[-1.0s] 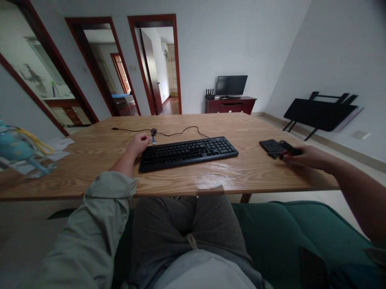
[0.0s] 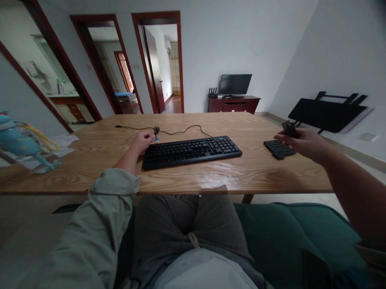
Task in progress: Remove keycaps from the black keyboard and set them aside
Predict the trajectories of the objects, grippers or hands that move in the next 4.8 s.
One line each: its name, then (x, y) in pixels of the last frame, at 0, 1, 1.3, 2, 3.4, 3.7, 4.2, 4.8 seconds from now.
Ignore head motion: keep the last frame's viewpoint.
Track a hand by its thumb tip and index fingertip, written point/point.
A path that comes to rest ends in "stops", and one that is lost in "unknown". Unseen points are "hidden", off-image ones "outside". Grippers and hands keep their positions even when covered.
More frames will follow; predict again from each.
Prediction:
black keycap puller: (265, 141) (208, 129) (206, 130) (208, 128) (207, 129) (206, 130) (205, 132) (204, 133)
left hand: (155, 137)/(152, 141) (189, 143)/(187, 139) (192, 142)/(192, 143) (192, 144)/(193, 141) (192, 146)/(193, 139) (191, 147)/(192, 143) (189, 145)/(191, 144) (189, 139)/(188, 135)

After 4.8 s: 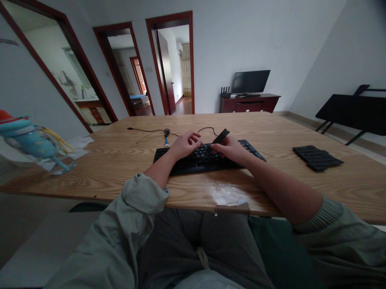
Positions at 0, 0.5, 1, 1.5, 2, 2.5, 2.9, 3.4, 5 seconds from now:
black keycap puller: (220, 137) (218, 138) (215, 136) (215, 140) (213, 143) (213, 142) (211, 145) (206, 149) (209, 152)
left hand: (202, 143)/(200, 139) (207, 150)/(208, 141) (204, 147)/(207, 140) (202, 147)/(206, 141) (201, 147)/(205, 141) (201, 147)/(204, 141) (198, 148)/(202, 141) (196, 152)/(196, 146) unknown
right hand: (209, 147)/(211, 147) (208, 144)/(207, 146) (212, 141)/(213, 136) (214, 144)/(216, 138) (214, 146)/(212, 141) (214, 145)/(213, 140) (214, 149)/(211, 143) (213, 154)/(211, 151) (222, 141)/(222, 140)

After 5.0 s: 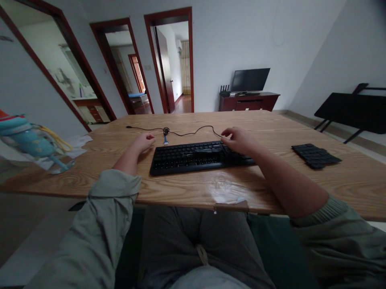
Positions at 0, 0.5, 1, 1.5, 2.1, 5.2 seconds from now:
black keycap puller: (208, 150) (208, 148) (209, 150) (220, 131) stops
right hand: (221, 140)/(221, 138) (211, 150)/(208, 145) (210, 154)/(208, 150) (222, 137)/(224, 130) (219, 140)/(223, 137) (221, 136)/(222, 125)

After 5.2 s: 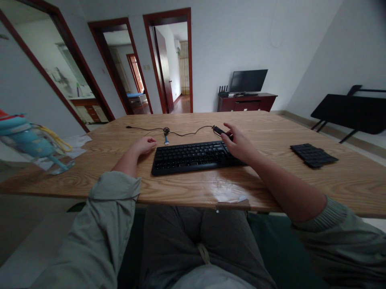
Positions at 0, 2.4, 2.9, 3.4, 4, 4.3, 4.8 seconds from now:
black keycap puller: (222, 132) (238, 141) (230, 145) (228, 145) (230, 145) (236, 141) (236, 138)
left hand: (157, 145)/(156, 145) (157, 145)/(156, 146) (156, 145)/(155, 145) (156, 145)/(156, 146) (171, 139)/(170, 136) (208, 155)/(210, 148) (206, 149)/(207, 147)
right hand: (222, 136)/(223, 125) (216, 138)/(217, 142) (212, 149)/(213, 148) (212, 150)/(214, 149) (210, 149)/(211, 151) (214, 145)/(215, 145) (215, 143)/(216, 142)

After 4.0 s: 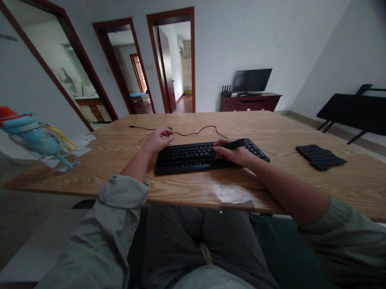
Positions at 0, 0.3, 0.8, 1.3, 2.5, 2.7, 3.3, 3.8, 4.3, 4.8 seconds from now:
black keycap puller: (233, 144) (240, 141) (240, 138) (231, 140) (231, 142) (231, 142) (226, 138) (225, 135) (215, 132) (205, 134)
left hand: (174, 138)/(173, 136) (211, 155)/(213, 147) (209, 149)/(210, 147) (202, 155)/(203, 145) (206, 157)/(206, 151) (208, 157)/(208, 151) (211, 157)/(211, 153) (200, 156)/(198, 146) (184, 131)/(187, 139) (194, 146)/(194, 145)
right hand: (213, 149)/(214, 151) (218, 145)/(219, 145) (218, 143)/(220, 142) (214, 147)/(215, 146) (217, 154)/(215, 150) (217, 154)/(214, 150) (217, 152)/(212, 149) (209, 135)/(210, 145) (199, 138)/(206, 144) (199, 140)/(201, 145)

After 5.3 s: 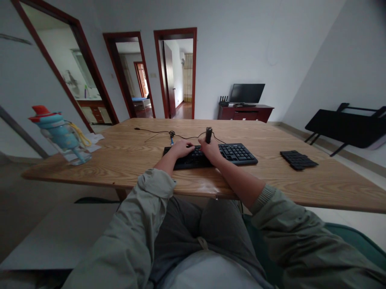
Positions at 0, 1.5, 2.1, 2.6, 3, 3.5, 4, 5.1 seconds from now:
black keycap puller: (209, 136) (335, 165) (321, 170) (324, 168) (324, 167) (320, 169) (320, 170) (317, 168)
black keycap: hidden (323, 164) (307, 167) (309, 169) (307, 168) (304, 168) hidden hidden
right hand: (199, 139)/(202, 145) (319, 167)/(325, 161) (310, 172)/(309, 170) (316, 173)/(313, 171) (315, 173)/(313, 169) (313, 173)/(310, 169) (308, 172)/(308, 169) (309, 171)/(309, 169)

